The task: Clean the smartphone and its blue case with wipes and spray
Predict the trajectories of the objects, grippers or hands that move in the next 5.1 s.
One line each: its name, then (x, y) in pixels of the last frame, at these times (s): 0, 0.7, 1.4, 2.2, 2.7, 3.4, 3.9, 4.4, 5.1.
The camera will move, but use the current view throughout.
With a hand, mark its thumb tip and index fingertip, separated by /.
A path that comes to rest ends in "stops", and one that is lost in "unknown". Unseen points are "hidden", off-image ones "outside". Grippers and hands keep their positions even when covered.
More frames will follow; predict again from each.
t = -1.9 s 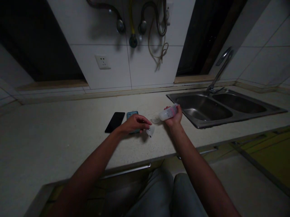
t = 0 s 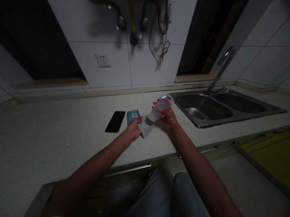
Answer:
blue phone case: (133, 118) (133, 118) (133, 118) (133, 118) (133, 118) (133, 118) (133, 118) (133, 118) (136, 124)
white cleaning wipe: (145, 127) (147, 128) (144, 125) (145, 127) (146, 129) (140, 123) (140, 122) (139, 118) (145, 115)
clear bottle with pink label: (161, 107) (156, 111) (168, 107) (158, 110) (155, 112) (162, 111) (169, 109) stops
left hand: (144, 119)/(142, 117) (145, 122)/(148, 116) (143, 120)/(145, 118) (147, 117)/(153, 121) (149, 120)/(152, 124) (141, 114)/(141, 116) (137, 110)/(138, 114) (133, 107)/(138, 110) (133, 120)/(134, 115)
right hand: (157, 109)/(160, 101) (151, 114)/(154, 107) (174, 101)/(174, 100) (155, 110)/(157, 107) (152, 117)/(152, 110) (158, 112)/(160, 108) (168, 111)/(173, 105) (139, 113)/(143, 118) (145, 107)/(147, 112)

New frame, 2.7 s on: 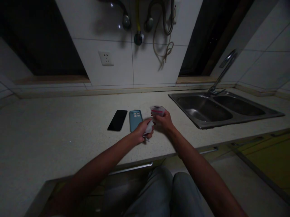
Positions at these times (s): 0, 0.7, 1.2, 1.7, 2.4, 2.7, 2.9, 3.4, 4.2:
blue phone case: (135, 119) (135, 119) (135, 119) (135, 119) (139, 123) (150, 123) (151, 123) (143, 120) (140, 121)
white cleaning wipe: (149, 128) (143, 123) (142, 121) (141, 117) (148, 115) (149, 114) (146, 113) (152, 108) (139, 115)
clear bottle with pink label: (158, 112) (165, 111) (171, 109) stops
left hand: (151, 119)/(154, 124) (144, 113)/(144, 115) (140, 110)/(141, 113) (136, 106)/(141, 109) (136, 119)/(136, 115) (145, 116)/(143, 117) (147, 114)/(146, 115) (138, 108)/(148, 112) (133, 107)/(144, 109)
right hand: (155, 116)/(155, 110) (160, 112)/(163, 108) (172, 111)/(177, 105) (142, 113)/(146, 118) (148, 107)/(150, 111) (147, 107)/(150, 112) (146, 107)/(148, 112) (154, 102)/(154, 108) (138, 123)/(134, 123)

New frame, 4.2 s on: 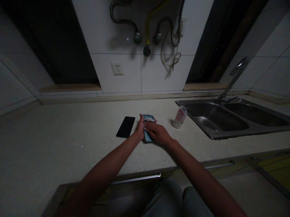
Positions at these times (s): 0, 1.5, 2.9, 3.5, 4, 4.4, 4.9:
blue phone case: (149, 129) (149, 130) (151, 131) (152, 132) (152, 134) (152, 130) (151, 131)
white cleaning wipe: (148, 122) (150, 118) (149, 140) (157, 124) (150, 120) (150, 138) (156, 126)
left hand: (141, 114)/(152, 116) (144, 113)/(155, 117) (146, 114)/(155, 118) (150, 115)/(156, 122) (147, 115)/(155, 121) (145, 115)/(156, 120) (146, 116)/(152, 119)
right hand: (146, 131)/(143, 130) (145, 128)/(141, 124) (150, 149)/(144, 147) (159, 125)/(156, 125) (150, 120)/(146, 120) (150, 139)/(149, 140) (161, 124)/(162, 124)

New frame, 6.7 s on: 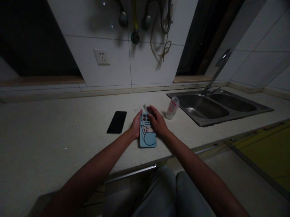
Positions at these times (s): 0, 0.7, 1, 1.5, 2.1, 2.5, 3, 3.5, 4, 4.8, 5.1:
blue phone case: (147, 129) (143, 128) (145, 127) (143, 124) (146, 125) (144, 126) (145, 124) (143, 122) (145, 126) (141, 123) (146, 123)
white cleaning wipe: (146, 110) (137, 121) (139, 116) (139, 135) (148, 112) (143, 112) (150, 131) (136, 133) (147, 114) (150, 115) (153, 117)
left hand: (143, 111)/(152, 113) (136, 108)/(147, 110) (138, 109)/(149, 110) (135, 109)/(144, 110) (140, 108)/(149, 109) (137, 109)/(147, 111) (137, 109)/(146, 110) (136, 109)/(145, 111) (140, 109)/(149, 109) (136, 106)/(142, 110) (146, 107)/(144, 110)
right hand: (150, 116)/(148, 107) (141, 128)/(134, 124) (143, 126)/(136, 120) (147, 145)/(135, 140) (146, 123)/(145, 112) (137, 128)/(135, 116) (155, 145)/(147, 140) (140, 141)/(135, 140) (147, 112)/(146, 114) (153, 108)/(152, 111) (152, 107)/(155, 114)

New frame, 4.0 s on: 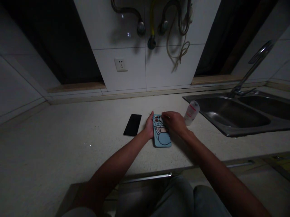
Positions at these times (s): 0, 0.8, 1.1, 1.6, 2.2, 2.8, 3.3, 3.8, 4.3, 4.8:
black smartphone: (132, 125) (132, 125) (132, 125) (132, 125) (132, 125) (134, 126) (137, 126) (151, 121) (156, 124) (161, 128)
blue phone case: (161, 131) (157, 128) (163, 129) (166, 129) (175, 135) stops
white cleaning wipe: (163, 118) (166, 119) (169, 122) (171, 120) (166, 120) (166, 121) (166, 123) (166, 122) (172, 115) hidden
left hand: (155, 112)/(165, 113) (151, 110)/(157, 113) (161, 111)/(159, 114) (161, 119)/(159, 114) (169, 127)/(170, 119) (142, 123)/(134, 118) (146, 123)/(138, 114) (153, 114)/(153, 116) (149, 110)/(162, 115) (154, 113)/(167, 117)
right hand: (162, 116)/(161, 118) (169, 113)/(167, 115) (169, 111)/(171, 118) (167, 116)/(176, 118) (167, 117)/(166, 115) (166, 122)/(162, 121) (164, 122)/(161, 122) (165, 121)/(161, 120) (168, 114)/(168, 108) unknown

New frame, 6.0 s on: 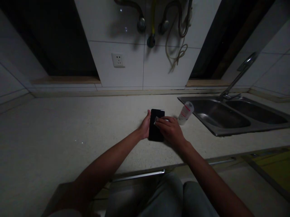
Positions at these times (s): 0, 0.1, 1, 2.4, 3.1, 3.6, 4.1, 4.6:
white cleaning wipe: (157, 121) (159, 115) (152, 125) (161, 119) (161, 121) (150, 134) (160, 119) (151, 111)
right hand: (159, 126)/(154, 124) (160, 122)/(156, 119) (155, 132)/(149, 129) (163, 125)/(157, 123) (163, 128)/(158, 124) (154, 139)/(148, 138) (162, 123)/(157, 117) (153, 115)/(148, 112)

